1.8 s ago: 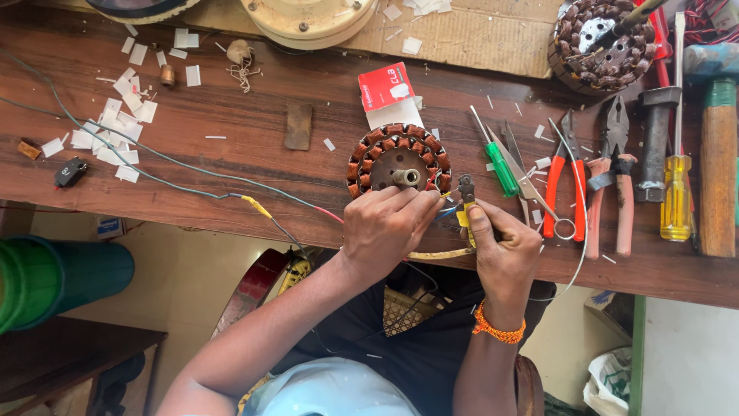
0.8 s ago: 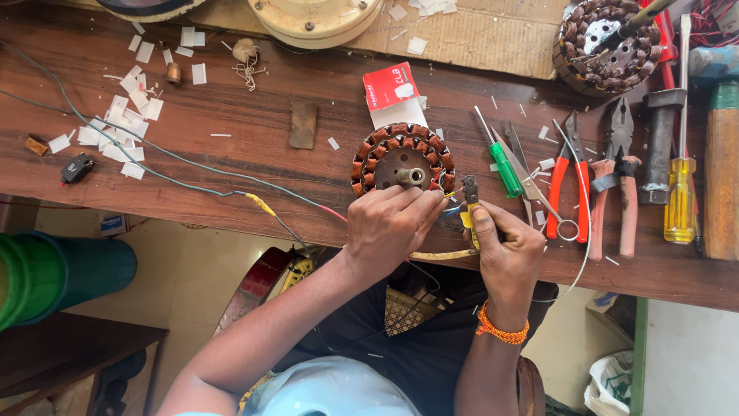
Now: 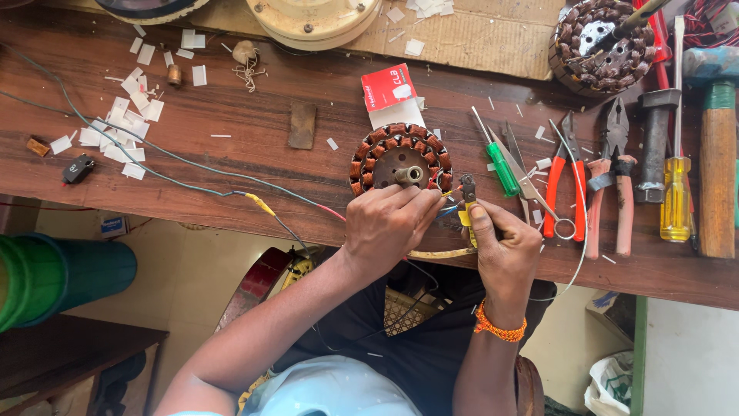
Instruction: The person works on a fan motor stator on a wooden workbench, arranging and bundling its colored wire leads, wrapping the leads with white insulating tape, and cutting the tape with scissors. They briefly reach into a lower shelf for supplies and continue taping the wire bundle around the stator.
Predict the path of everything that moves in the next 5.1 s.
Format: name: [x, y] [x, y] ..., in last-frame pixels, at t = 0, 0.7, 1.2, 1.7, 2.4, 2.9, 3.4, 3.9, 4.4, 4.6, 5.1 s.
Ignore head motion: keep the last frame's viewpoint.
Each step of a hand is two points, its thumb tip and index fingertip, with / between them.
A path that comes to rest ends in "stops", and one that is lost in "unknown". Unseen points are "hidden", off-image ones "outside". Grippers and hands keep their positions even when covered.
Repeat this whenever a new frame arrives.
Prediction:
copper-wound fan stator with colored leads: [401, 171] [395, 187] [406, 203] [421, 223] [454, 256] [441, 254] [441, 254] [441, 254] [441, 254] [441, 254] [433, 265]
yellow-taped clip probe on red lead: [468, 206] [461, 221] [472, 238] [488, 257] [522, 288] [562, 285] [511, 356] [427, 55] [462, 119] stops
left hand: [441, 203]/[430, 200] [435, 231]/[426, 223] [455, 259]/[448, 252] [479, 294]/[469, 286] [537, 355]/[526, 346] outside outside [399, 168]/[403, 146] [390, 273]/[434, 263] [429, 364]/[423, 318] [455, 309]/[455, 287]
right hand: [474, 205]/[472, 194] [466, 230]/[464, 219] [485, 258]/[484, 245] [510, 290]/[506, 275] [560, 345]/[554, 328] [606, 352]/[599, 332] outside outside/[581, 411] outside/[615, 413] [615, 413]/[577, 398] [590, 406]/[560, 391]

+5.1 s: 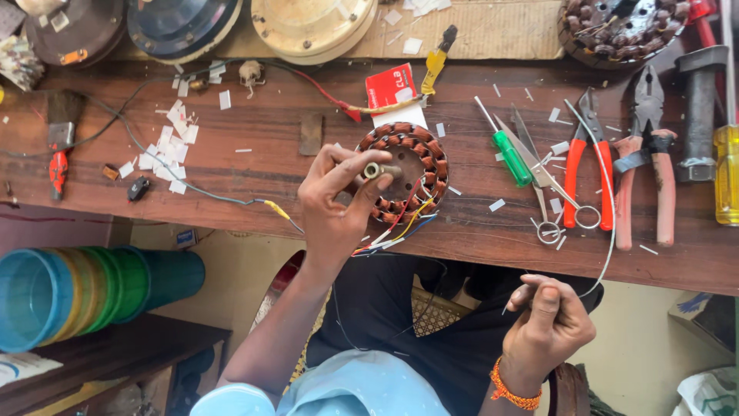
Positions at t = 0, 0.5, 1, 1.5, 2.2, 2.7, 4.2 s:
copper-wound fan stator with colored leads: [400, 173] [375, 156] [372, 146] [368, 133] [366, 130] [364, 128] [364, 123]
left hand: [391, 180]/[384, 154] [354, 181]/[325, 144] [378, 201]/[364, 181] [363, 173]/[358, 162] [364, 165]/[362, 158] [362, 164]/[359, 155] [364, 161]/[359, 150]
right hand: [551, 285]/[529, 282] [515, 270]/[502, 270] [502, 243]/[492, 246] [485, 230]/[478, 234] [415, 176]/[417, 163] [411, 156]/[414, 153] [402, 131]/[397, 115]

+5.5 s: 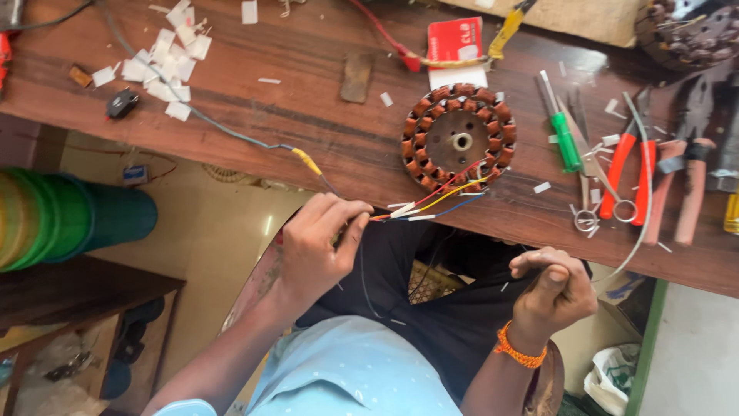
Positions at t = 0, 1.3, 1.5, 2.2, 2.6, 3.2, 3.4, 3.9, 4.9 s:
gray test wire with yellow tape joint: [307, 161] [302, 171] [302, 172] [298, 173] stops
left hand: [364, 215]/[365, 207] [397, 229]/[394, 220] [392, 221]/[387, 206] [384, 224]/[389, 232] [385, 204]/[383, 201] [387, 208]/[393, 199] [396, 193]/[389, 153] [411, 248]/[419, 211] [374, 165]/[373, 159]
right hand: [562, 271]/[537, 255] [405, 228]/[405, 216] [404, 222]/[406, 214] [401, 215]/[399, 213] [397, 205]/[404, 201] [403, 206]/[397, 208] [425, 193]/[412, 190] [451, 309]/[428, 291] [550, 272]/[542, 258]

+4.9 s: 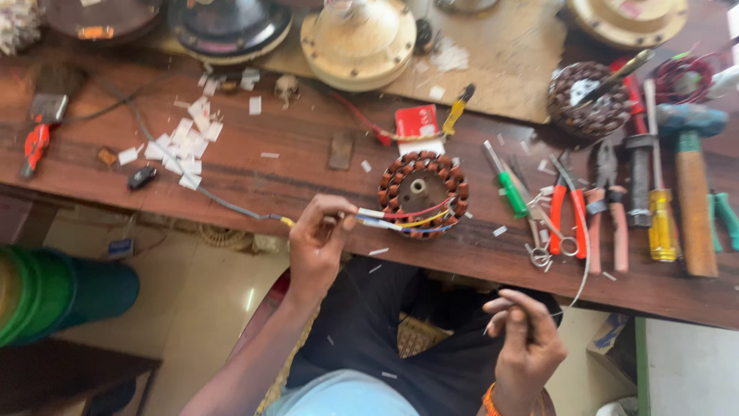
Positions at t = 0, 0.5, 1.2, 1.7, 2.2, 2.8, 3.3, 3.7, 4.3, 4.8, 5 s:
left hand: [355, 217]/[354, 212] [361, 203]/[360, 190] [333, 211]/[338, 210] [355, 253]/[361, 247] [357, 242]/[366, 237] [379, 227]/[389, 221] [372, 213]/[382, 211] [312, 197]/[314, 194] [421, 233]/[429, 220] [406, 225]/[412, 218] [416, 235]/[411, 222]
right hand: [516, 305]/[508, 293] [505, 227]/[501, 209] [484, 218]/[478, 208] [425, 248]/[421, 242] [426, 229]/[421, 221] [399, 246]/[409, 242] [398, 248]/[410, 232] [426, 239]/[440, 221] [429, 232]/[438, 222] [419, 233]/[424, 226] [420, 237]/[426, 226]

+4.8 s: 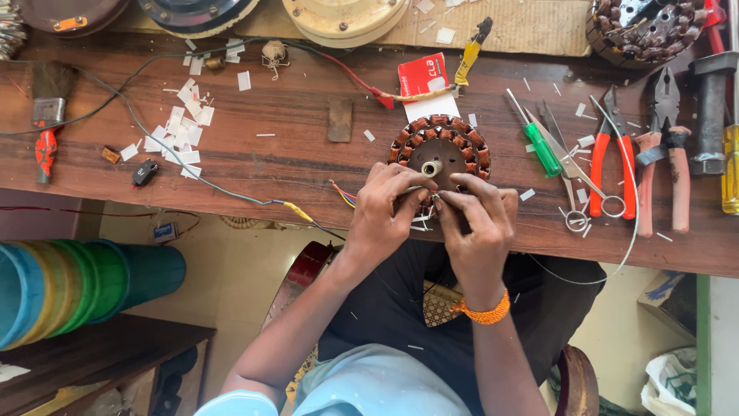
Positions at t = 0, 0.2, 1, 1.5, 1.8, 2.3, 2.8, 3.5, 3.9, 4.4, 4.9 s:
left hand: [424, 193]/[430, 184] [436, 202]/[430, 188] [420, 186]/[415, 188] [424, 196]/[424, 184] [430, 199]/[433, 182] [425, 198]/[427, 185] [423, 200]/[424, 188] [421, 204]/[427, 192] [392, 222]/[394, 196] [408, 211]/[411, 194] [414, 214]/[411, 201]
right hand: [440, 200]/[444, 191] [442, 204]/[446, 192] [425, 195]/[434, 182] [437, 192]/[443, 189] [434, 201]/[442, 193] [433, 200]/[439, 192] [430, 201]/[436, 192] [428, 202]/[436, 189] [431, 205]/[438, 196] [427, 206]/[433, 200] [424, 209]/[432, 202]

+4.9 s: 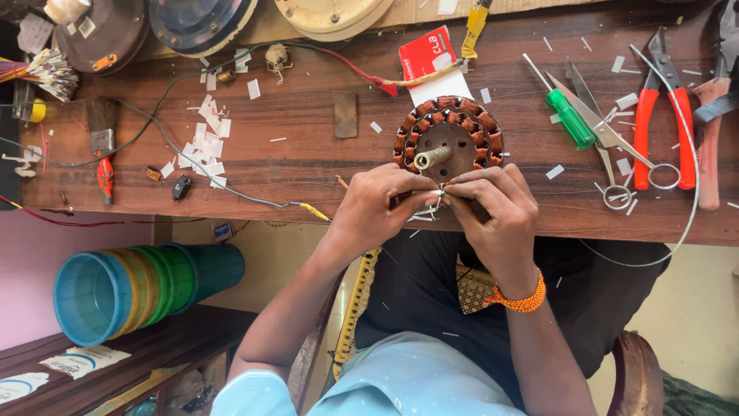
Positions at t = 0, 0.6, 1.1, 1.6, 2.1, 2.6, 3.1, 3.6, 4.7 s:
left hand: [435, 200]/[431, 187] [433, 196]/[439, 180] [429, 199]/[435, 163] [439, 213]/[442, 193] [441, 195]/[441, 176] [441, 188]/[438, 165] [437, 185]/[437, 171] [439, 194]/[437, 180] [422, 178]/[422, 172]
right hand: [446, 194]/[453, 186] [459, 190]/[465, 174] [473, 177]/[473, 165] [516, 172]/[519, 151] [472, 183]/[472, 174] [452, 186]/[455, 176] [447, 186]/[451, 174] [447, 190]/[451, 175] [506, 174]/[513, 143]

